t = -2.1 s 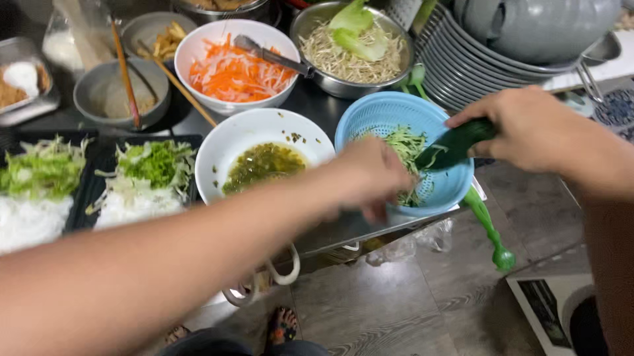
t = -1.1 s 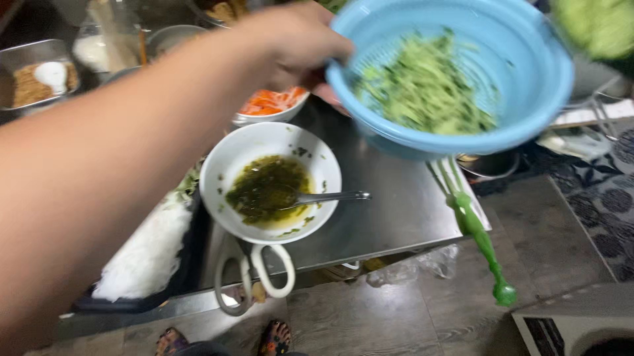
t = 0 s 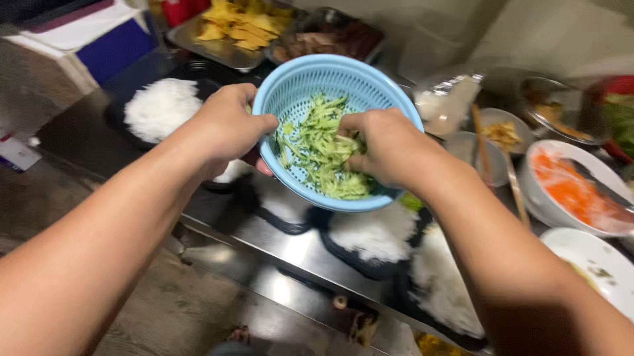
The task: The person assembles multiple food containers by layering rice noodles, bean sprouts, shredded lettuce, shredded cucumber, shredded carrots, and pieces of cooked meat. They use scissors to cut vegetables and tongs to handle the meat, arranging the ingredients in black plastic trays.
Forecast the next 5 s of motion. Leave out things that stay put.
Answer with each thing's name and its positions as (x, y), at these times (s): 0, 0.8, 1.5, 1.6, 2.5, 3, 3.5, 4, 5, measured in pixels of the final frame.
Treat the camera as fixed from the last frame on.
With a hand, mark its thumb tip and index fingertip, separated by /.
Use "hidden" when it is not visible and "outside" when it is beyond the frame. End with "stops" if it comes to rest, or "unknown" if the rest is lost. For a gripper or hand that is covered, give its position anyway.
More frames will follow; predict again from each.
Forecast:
blue plastic colander: (337, 132) (163, 63) (280, 98) (281, 93) (242, 74) (307, 92) (389, 119) (397, 119) (361, 94)
shredded cucumber: (325, 148) (167, 82) (267, 112) (278, 113) (245, 91) (301, 111) (389, 129) (383, 164) (367, 136)
left hand: (276, 116)/(276, 109) (102, 69)/(101, 65) (224, 87)/(225, 84) (227, 91)/(231, 89) (188, 78)/(188, 76) (257, 89)/(254, 82) (336, 110)/(333, 98) (340, 106)/(336, 97) (308, 91)/(303, 78)
right hand: (350, 166)/(343, 128) (285, 126)/(281, 106) (284, 140)/(276, 105) (298, 127)/(294, 104) (341, 154)/(337, 137) (355, 102)/(368, 51) (385, 133)/(392, 112) (395, 186)/(385, 159) (444, 161)/(445, 136)

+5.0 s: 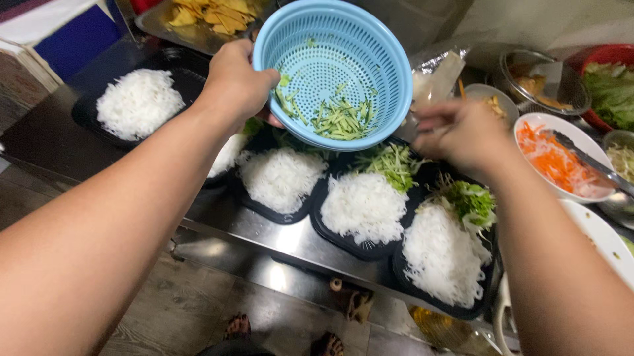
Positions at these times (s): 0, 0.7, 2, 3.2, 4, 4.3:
blue plastic colander: (333, 74) (450, 103) (390, 52) outside outside outside
shredded cucumber: (341, 119) (446, 157) (457, 194) stops
small metal tongs: (592, 163) (592, 163) (592, 163) (592, 163) (601, 151) (600, 151)
left hand: (277, 72)/(272, 58) (397, 82)/(391, 70) (343, 23)/(340, 13) outside (534, 156)/(526, 162) (528, 163)/(522, 172)
right hand: (422, 141)/(422, 115) (459, 148)/(451, 128) (462, 176)/(464, 165) outside (598, 175)/(618, 149) (577, 175)/(582, 151)

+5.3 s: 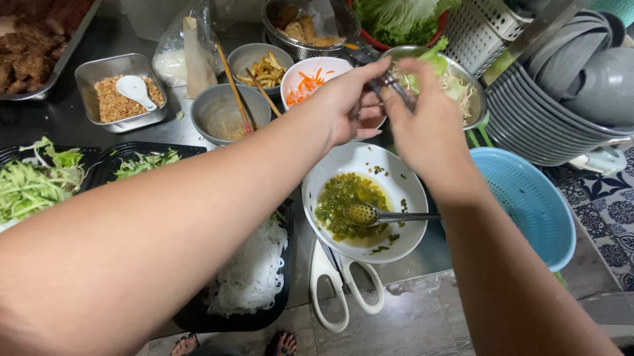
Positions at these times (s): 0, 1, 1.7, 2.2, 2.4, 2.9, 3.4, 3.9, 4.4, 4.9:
small metal tongs: (388, 81) (355, 109) (270, 122) (209, 219) (268, 152) (313, 110) (170, 120) (61, 221) (341, 111) (326, 81)
left hand: (388, 62)/(391, 87) (224, 96)/(236, 101) (105, 120)/(125, 125) (150, 131)/(165, 135) (151, 132)/(165, 137) (125, 127)/(142, 131) (17, 119)/(36, 117) (44, 161)/(60, 160) (93, 164)/(106, 165) (58, 143)/(73, 142)
right hand: (389, 94)/(405, 80) (373, 130)/(390, 122) (369, 163)/(366, 159) (288, 230)/(312, 209) (344, 173)/(368, 164) (354, 124)/(366, 122) (300, 150)/(303, 148) (187, 222)/(214, 191) (382, 123)/(396, 122) (388, 103)/(395, 102)

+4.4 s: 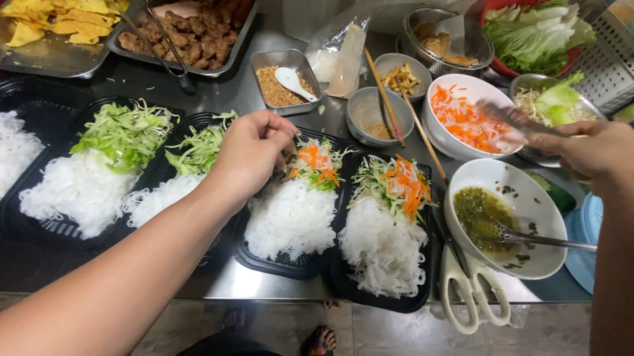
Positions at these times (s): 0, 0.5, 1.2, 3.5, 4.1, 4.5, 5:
small metal tongs: (520, 122) (521, 91) (416, 144) (474, 116) (496, 115) (539, 86) (564, 53)
black tray of noodles without greens: (15, 143) (15, 143) (15, 143) outside (396, 86) (434, 84) (452, 105)
portion of shredded carrot and radish: hidden hidden hidden hidden (469, 119) (497, 86) (512, 53)
left hand: (289, 133)/(294, 136) (267, 110)/(275, 112) (262, 112)/(267, 112) outside (301, 115)/(315, 108) (360, 108)/(366, 107) (393, 125)/(398, 120)
right hand: (525, 139)/(538, 141) (545, 121)/(548, 121) (432, 170)/(432, 164) (483, 132)/(511, 125) (519, 130)/(533, 131) (557, 110)/(559, 115) (575, 93)/(584, 93)

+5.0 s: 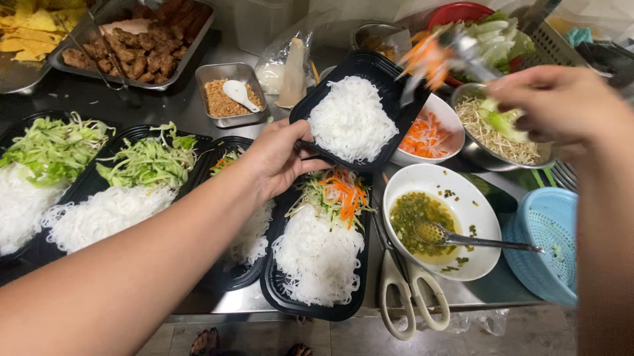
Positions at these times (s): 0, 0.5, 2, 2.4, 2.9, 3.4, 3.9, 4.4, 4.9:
small metal tongs: (474, 59) (463, 97) (436, 120) hidden hidden hidden hidden hidden hidden
black tray of noodles without greens: (359, 111) (381, 113) outside outside outside outside outside outside outside
portion of shredded carrot and radish: (426, 61) (412, 100) outside outside outside outside outside outside outside
left hand: (313, 132)/(321, 127) (329, 137)/(337, 131) outside outside outside outside outside outside outside
right hand: (486, 97)/(498, 97) (463, 115)/(496, 95) (414, 108)/(433, 93) outside outside outside outside outside (0, 191)/(27, 187)

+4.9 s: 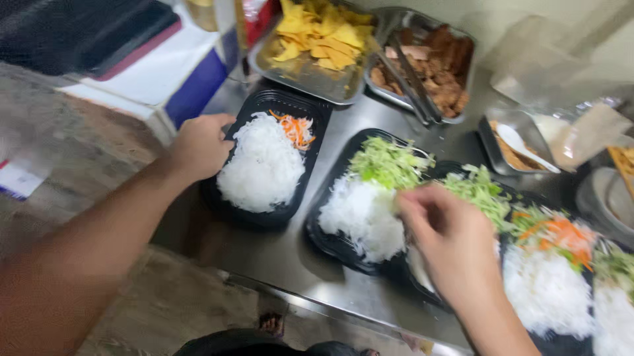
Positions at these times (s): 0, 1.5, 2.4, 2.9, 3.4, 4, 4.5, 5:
black tray of noodles and greens: (614, 302) (614, 302) (614, 302) (614, 302) (614, 302) (614, 302) (625, 318) (616, 285)
black tray of noodles and greens: (547, 277) (547, 277) (547, 277) (547, 277) (547, 277) (547, 277) (545, 268) (483, 227)
black tray of noodles and greens: (461, 227) (464, 238) (560, 200) (487, 196) (331, 191) (336, 172) stops
black tray of noodles and greens: (369, 201) (374, 190) (381, 163) (310, 139) (231, 163) (240, 150) stops
black tray of noodles without greens: (267, 158) (447, 218) stops
portion of shredded carrot and radish: (295, 130) (464, 189) stops
left hand: (235, 144)/(234, 121) (341, 174)/(342, 167) (340, 166)/(335, 158) (271, 134)/(275, 128) (193, 149)/(198, 152) (196, 132)/(178, 97) (518, 235)/(521, 230) (477, 132)/(456, 132)
right hand: (411, 207)/(413, 205) (460, 303)/(470, 280) (548, 290)/(569, 252) (485, 287)/(508, 248) (342, 247)/(358, 223) (558, 294)/(574, 279) outside outside

